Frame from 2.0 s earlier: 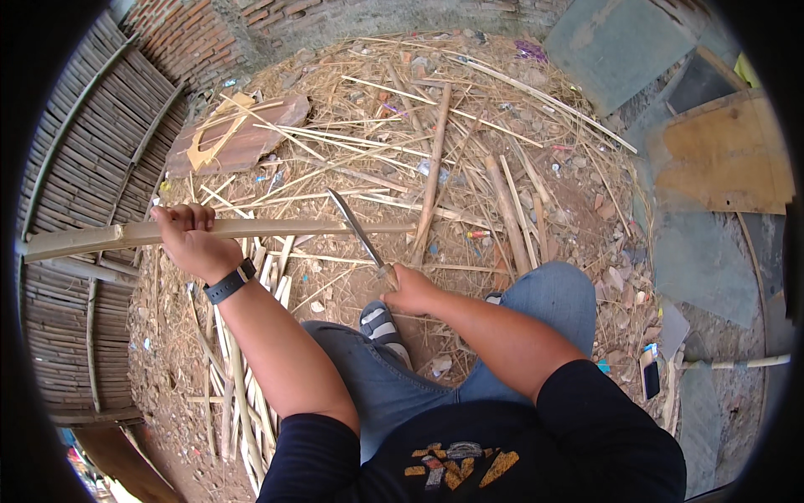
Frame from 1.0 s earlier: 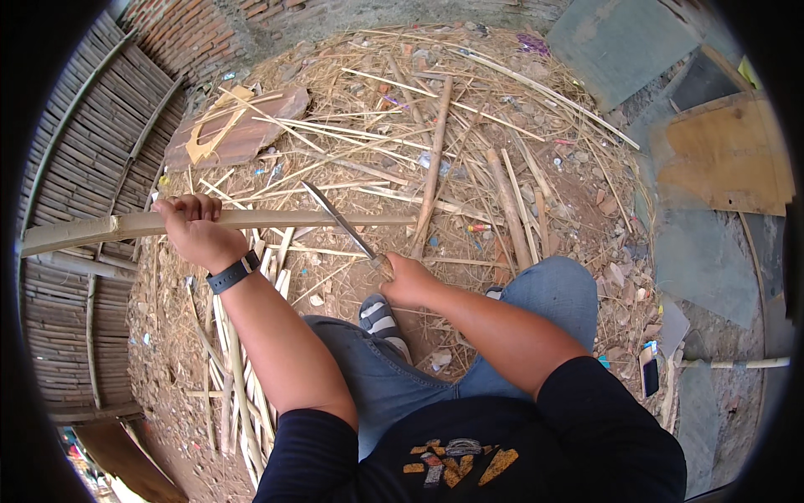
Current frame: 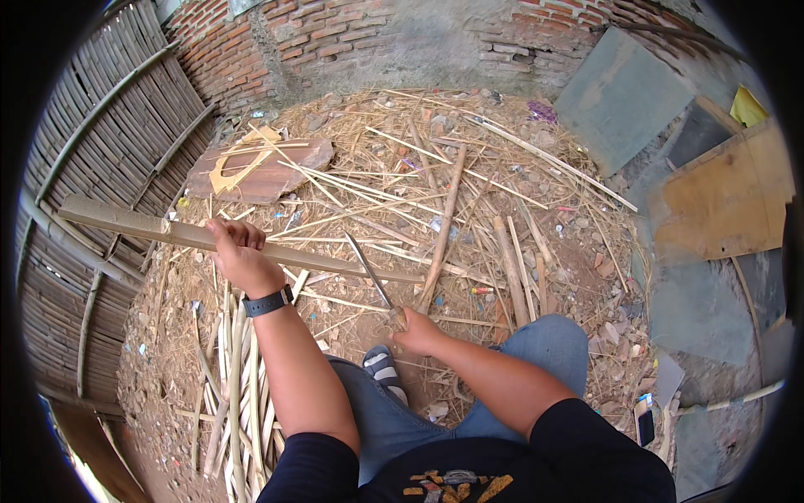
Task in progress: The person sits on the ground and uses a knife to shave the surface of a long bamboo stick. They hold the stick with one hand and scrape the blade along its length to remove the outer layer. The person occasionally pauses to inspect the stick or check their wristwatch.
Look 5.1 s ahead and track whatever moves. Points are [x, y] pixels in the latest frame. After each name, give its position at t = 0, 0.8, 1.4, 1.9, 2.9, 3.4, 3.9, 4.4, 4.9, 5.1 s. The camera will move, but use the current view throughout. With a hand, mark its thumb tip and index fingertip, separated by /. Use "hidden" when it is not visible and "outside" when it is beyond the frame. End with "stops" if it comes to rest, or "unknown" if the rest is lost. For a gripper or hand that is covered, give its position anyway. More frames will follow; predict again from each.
long knife with wooden handle: [376, 280] [373, 281] [371, 283] [377, 284] [379, 284] [380, 285] [359, 283] [362, 279] [371, 280] [359, 283]
right hand: [392, 335]/[402, 316] [388, 340]/[396, 319] [388, 341]/[398, 317] [387, 338]/[401, 322] [392, 340]/[403, 323] [389, 337]/[402, 322] [384, 342]/[391, 321] [383, 339]/[387, 319] [390, 338]/[396, 321] [381, 342]/[387, 322]

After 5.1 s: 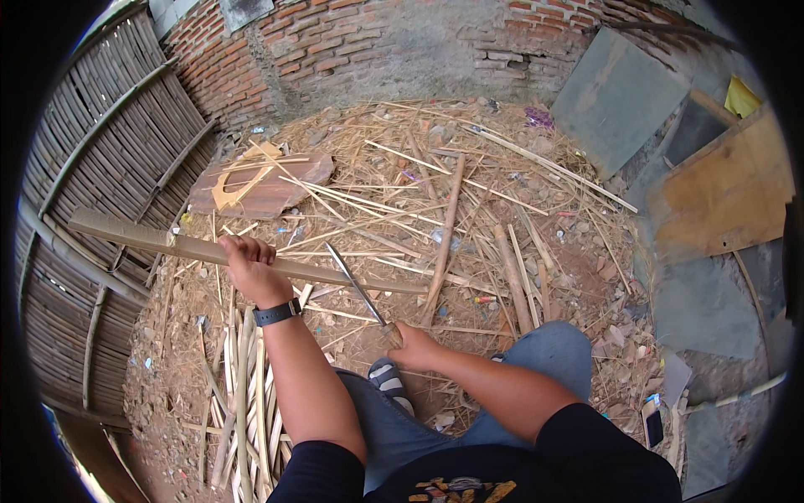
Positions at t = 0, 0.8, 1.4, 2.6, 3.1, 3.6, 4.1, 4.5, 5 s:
long split bamboo stick: [279, 267] [279, 267] [281, 266] [285, 264] [295, 260] [295, 262] [296, 261] [299, 261] [305, 261]
long knife with wooden handle: [363, 296] [371, 295] [378, 296] [373, 292] [376, 288] [373, 287] [377, 288] [365, 287] [386, 284]
left hand: [219, 238]/[241, 246] [219, 238]/[240, 247] [219, 239]/[240, 246] [224, 233]/[247, 239] [235, 228]/[259, 236] [235, 231]/[258, 240] [237, 229]/[260, 236] [236, 232]/[260, 236] [241, 234]/[271, 237]
right hand: [386, 354]/[392, 334] [391, 352]/[397, 337] [392, 352]/[401, 333] [393, 349]/[400, 332] [396, 341]/[404, 321] [397, 344]/[406, 320] [398, 342]/[406, 321] [395, 344]/[397, 322] [399, 340]/[408, 318]

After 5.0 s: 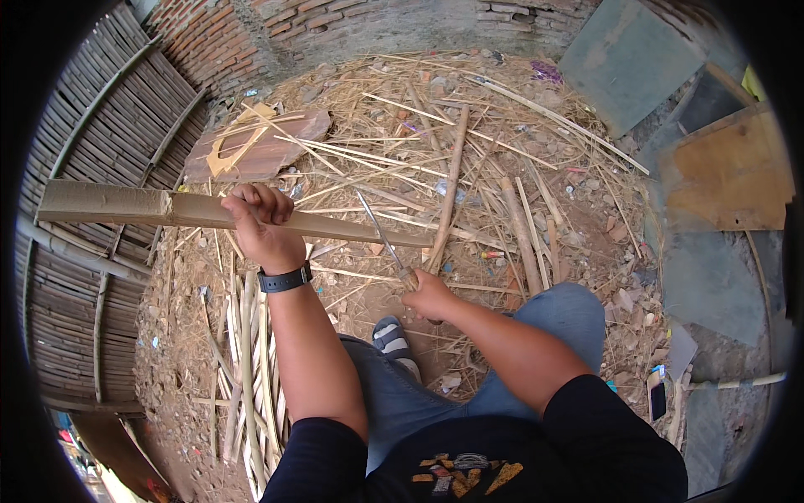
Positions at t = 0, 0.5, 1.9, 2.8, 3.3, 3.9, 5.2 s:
long split bamboo stick: [293, 221] [290, 223] [287, 223] [260, 238] [269, 226] [294, 217] [291, 244]
long knife with wooden handle: [386, 240] [365, 240] [368, 245] [356, 252] [359, 247] [395, 235] [392, 242]
left hand: [220, 200]/[254, 199] [216, 201]/[249, 200] [217, 197]/[247, 205] [193, 214]/[224, 215] [189, 205]/[219, 205] [230, 176]/[259, 187] [187, 224]/[233, 220]
right hand: [401, 300]/[410, 275] [394, 303]/[397, 283] [394, 308]/[399, 282] [369, 320]/[373, 308] [372, 311]/[373, 302] [391, 295]/[397, 287] [411, 299]/[417, 275]

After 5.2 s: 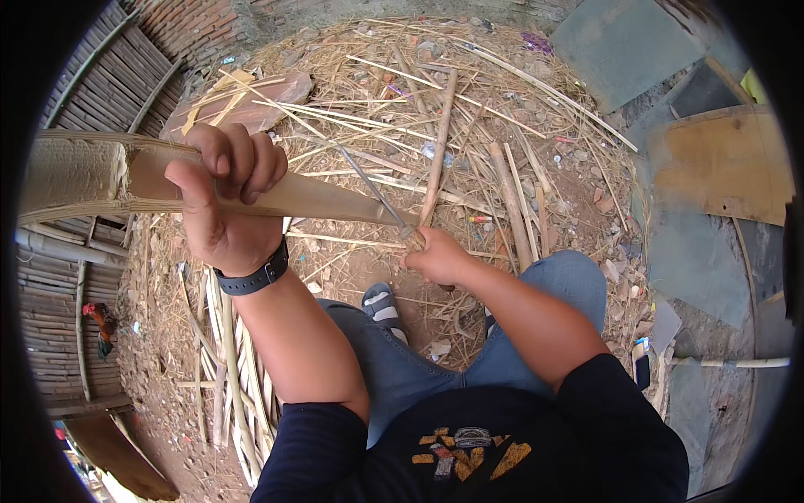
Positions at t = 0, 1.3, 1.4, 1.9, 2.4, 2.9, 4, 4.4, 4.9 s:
long split bamboo stick: [286, 195] [260, 179] [265, 176] [255, 180] [264, 174] [259, 178] [254, 181] stops
long knife with wooden handle: [383, 201] [377, 198] [359, 202] [348, 205] [363, 202] [363, 204] stops
left hand: [161, 176]/[216, 170] [143, 168]/[185, 164] [166, 151]/[204, 152] [160, 161]/[195, 163] [168, 153]/[204, 155] [163, 156]/[199, 160] [165, 156]/[196, 167] stops

